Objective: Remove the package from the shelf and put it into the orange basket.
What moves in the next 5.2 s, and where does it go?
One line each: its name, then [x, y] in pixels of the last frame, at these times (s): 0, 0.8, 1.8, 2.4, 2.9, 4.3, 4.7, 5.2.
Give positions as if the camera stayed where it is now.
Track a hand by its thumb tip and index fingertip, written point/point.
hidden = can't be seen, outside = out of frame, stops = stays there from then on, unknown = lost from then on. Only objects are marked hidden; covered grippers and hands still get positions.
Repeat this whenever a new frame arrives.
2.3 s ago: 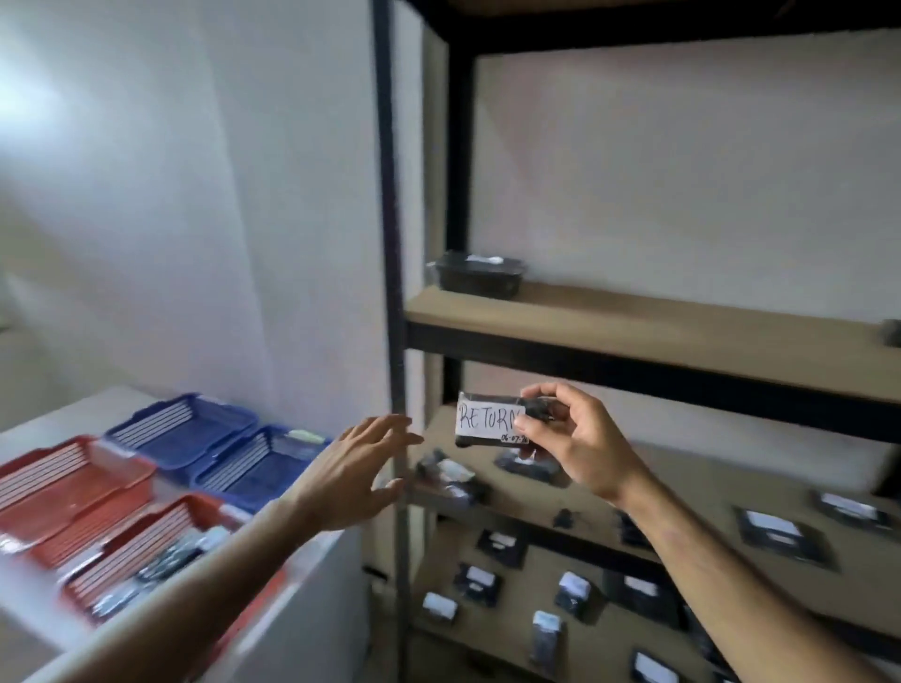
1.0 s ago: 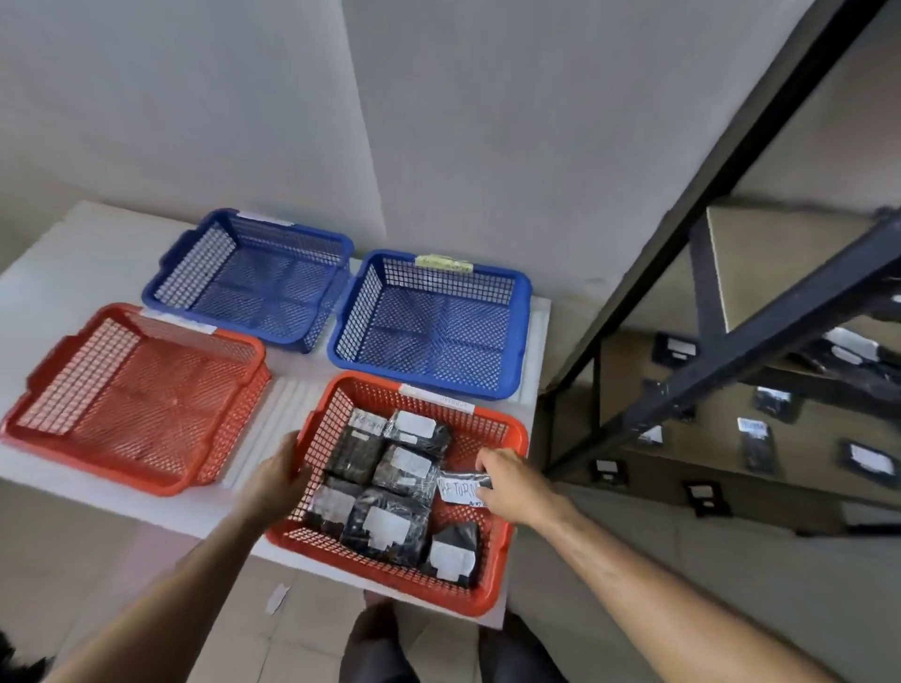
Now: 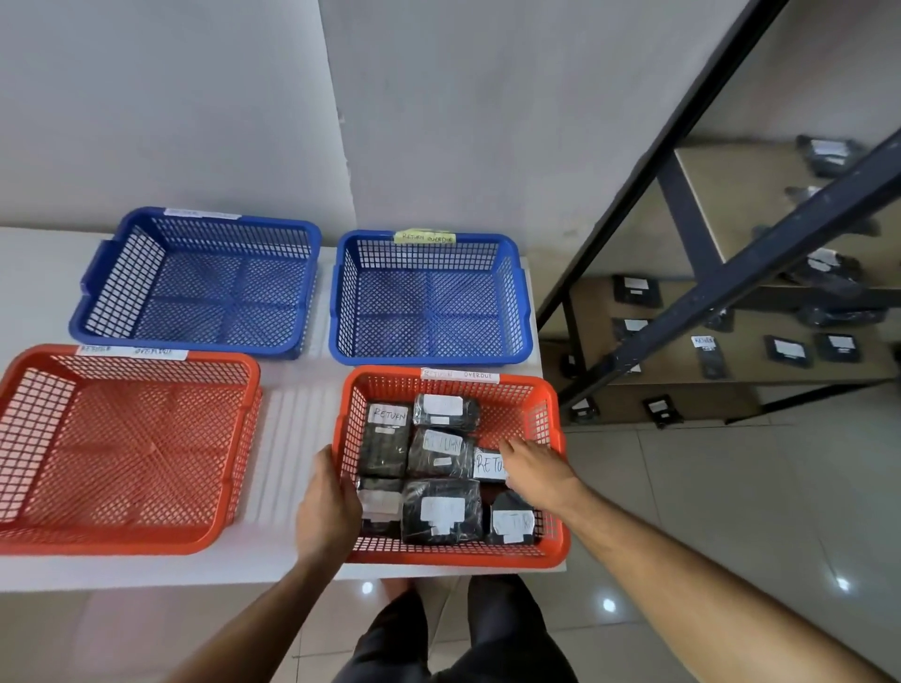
small black package with RETURN label: outside outside outside outside outside outside [601, 413] [510, 428]
left hand: [352, 471]/[339, 460] [753, 409]/[776, 331] outside outside outside [738, 494]/[699, 466] [496, 513]/[476, 491] [367, 468]/[315, 437]
right hand: [519, 471]/[507, 439] [876, 400]/outside outside outside outside outside [598, 415]/[613, 409] [528, 416]/[513, 424]

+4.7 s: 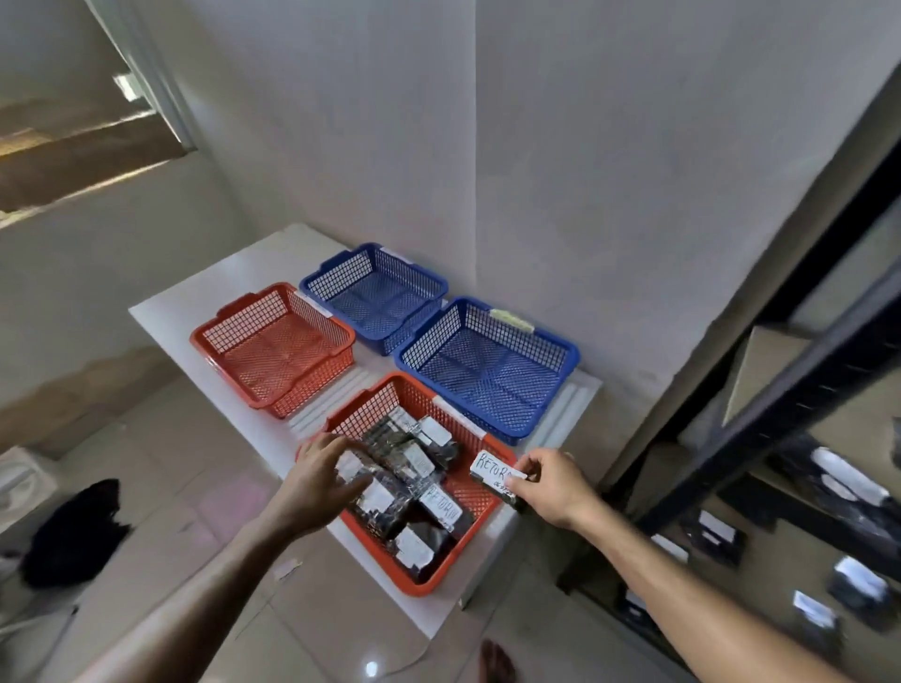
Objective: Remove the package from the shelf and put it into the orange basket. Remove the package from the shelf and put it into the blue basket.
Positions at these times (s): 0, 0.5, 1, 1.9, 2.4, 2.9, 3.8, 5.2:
small black package with RETURN label: [501, 476] [465, 480] stops
long black wrapped package: [842, 479] [842, 479] [842, 479] [842, 479] [842, 479] outside [531, 424] [440, 376]
left hand: [372, 477]/[370, 451] [355, 431]/[348, 396] [351, 418]/[350, 418] [674, 425]/[682, 369] outside/[874, 348] outside/[865, 344] [449, 369]/[445, 361] [412, 351]/[405, 331]
right hand: [503, 481]/[517, 483] [481, 476]/[467, 476] [477, 492]/[467, 482] [744, 503]/[756, 478] [882, 488]/outside outside [542, 430]/[561, 422] [456, 370]/[471, 361]

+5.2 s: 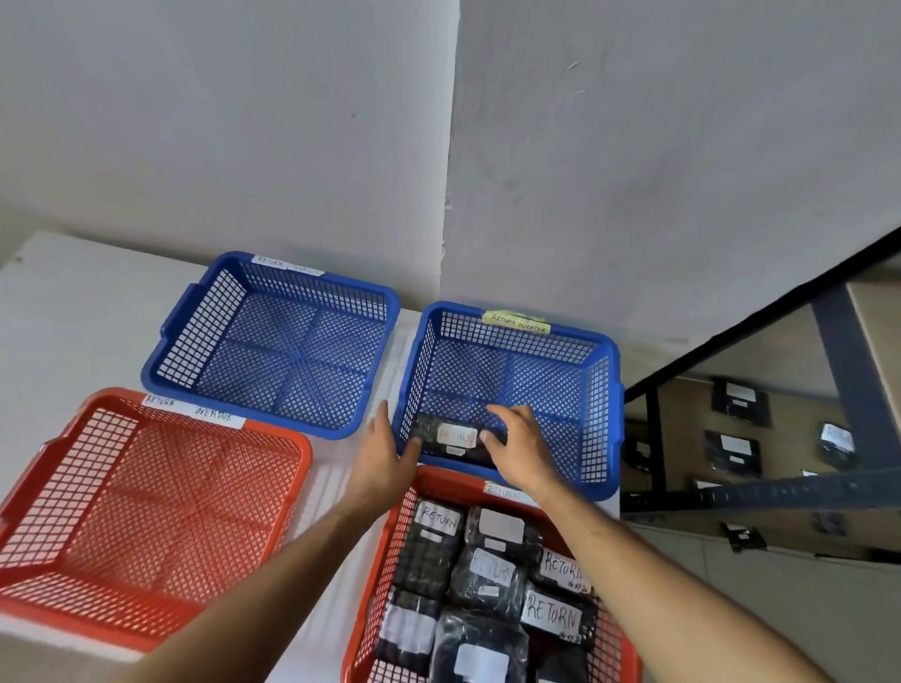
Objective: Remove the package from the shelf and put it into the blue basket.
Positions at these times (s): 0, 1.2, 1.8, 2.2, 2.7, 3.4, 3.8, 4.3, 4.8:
flat gray package with RETURN label: outside outside outside outside outside [524, 408] [461, 393] stops
left hand: [417, 435]/[382, 401] outside outside outside outside [419, 437]/[397, 392] [406, 430]/[401, 399] [419, 422]/[395, 384] [651, 549]/[656, 476]
right hand: [483, 431]/[490, 404] outside outside outside outside [538, 415]/[544, 387] [476, 397]/[486, 373] [472, 396]/[490, 360] [704, 527]/[708, 476]

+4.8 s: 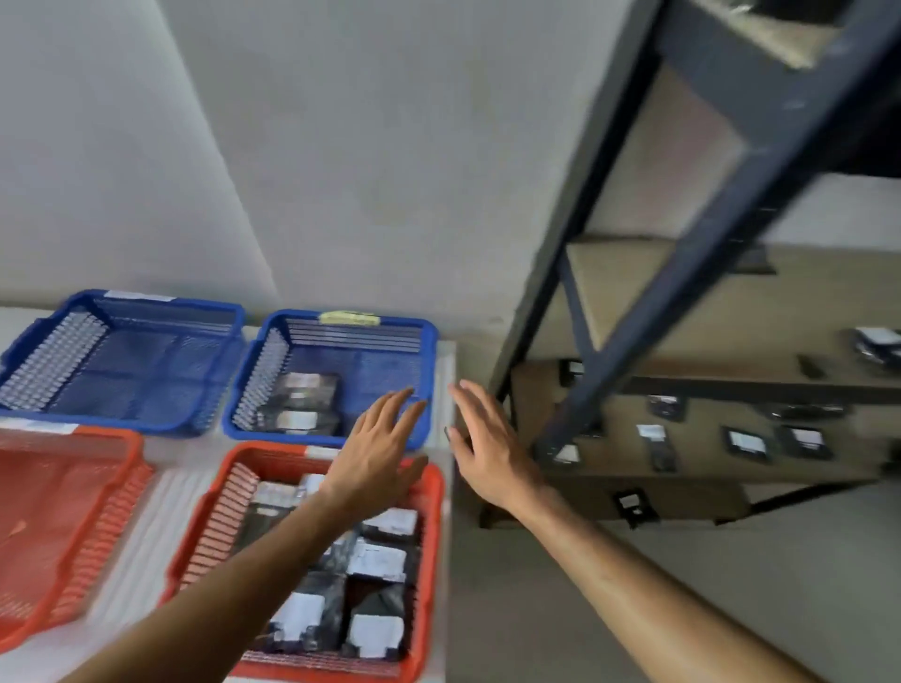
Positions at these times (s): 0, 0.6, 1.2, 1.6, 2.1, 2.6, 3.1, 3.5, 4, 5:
flat gray package with RETURN label: [751, 254] [751, 254] [751, 254] [752, 254] [735, 258] [812, 319] [539, 447] [406, 380] [338, 358] [318, 357]
left hand: [423, 459]/[420, 398] [764, 463]/[764, 408] [735, 402]/[694, 339] [730, 400]/[696, 332] [730, 400]/[694, 328] [728, 403]/[715, 369] [439, 480]/[432, 473] [306, 438]/[296, 431] [271, 398]/[242, 365] [272, 405]/[241, 356]
right hand: [453, 427]/[457, 389] outside [848, 308]/[854, 293] [777, 257]/[789, 253] [748, 267]/[761, 249] [849, 327]/[833, 310] [566, 444]/[558, 428] [427, 392]/[425, 373] [351, 359]/[361, 351] [320, 356]/[333, 363]

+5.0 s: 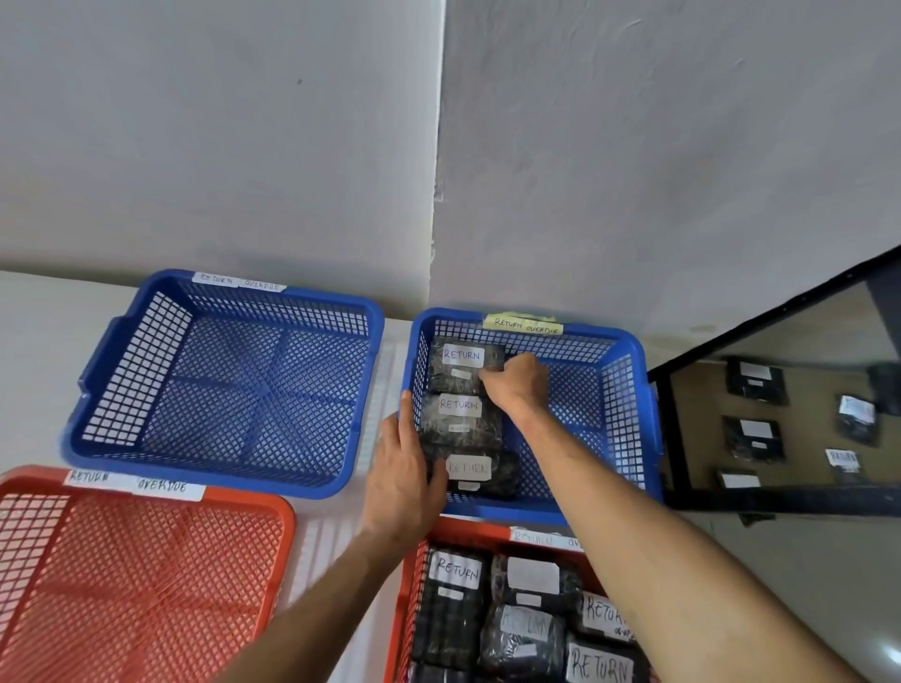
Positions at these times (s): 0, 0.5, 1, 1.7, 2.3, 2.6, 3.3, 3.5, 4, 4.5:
thick glossy black package: outside outside outside outside outside outside outside outside outside [645, 476]
left hand: [443, 456]/[402, 391] [445, 459]/[402, 392] [566, 507]/[557, 419] outside outside outside outside outside outside/[765, 672] [559, 553]/[525, 515]
right hand: [478, 372]/[493, 381] [475, 370]/[501, 377] [631, 461]/[648, 418] outside outside outside outside outside outside [665, 470]/[653, 447]

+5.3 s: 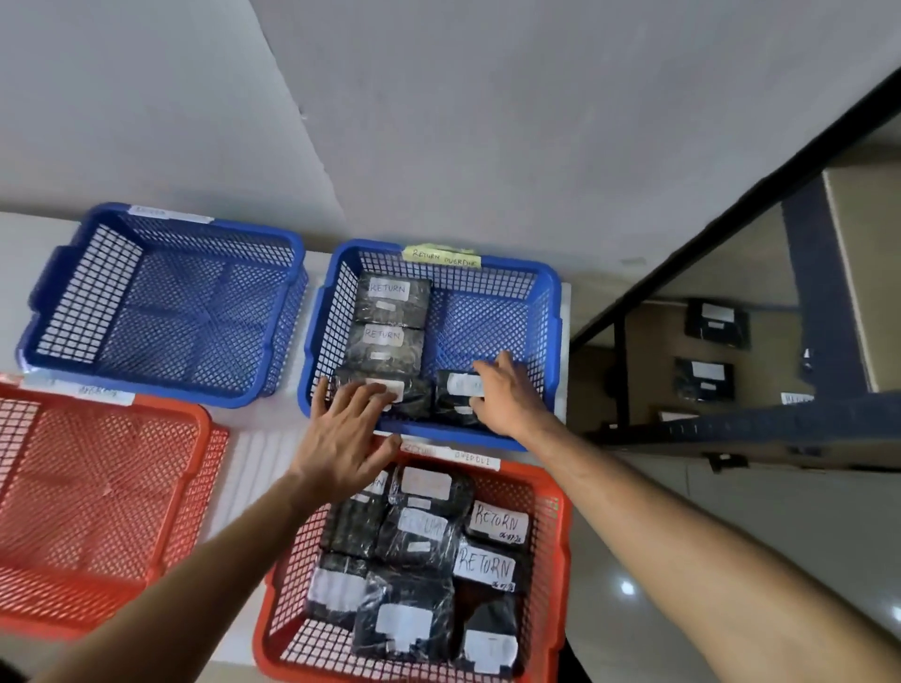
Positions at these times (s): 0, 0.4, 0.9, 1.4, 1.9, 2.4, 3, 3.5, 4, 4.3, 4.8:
flat black package with green sticker: outside outside outside outside outside outside outside outside outside outside [638, 421]
left hand: [399, 432]/[390, 396] [402, 435]/[389, 388] [454, 439]/[454, 365] [888, 658]/outside outside outside outside outside outside outside/[863, 663] [561, 562]/[526, 520]
right hand: [477, 399]/[478, 368] [470, 400]/[478, 368] [516, 407]/[533, 361] outside outside outside outside outside outside outside [670, 432]/[660, 395]

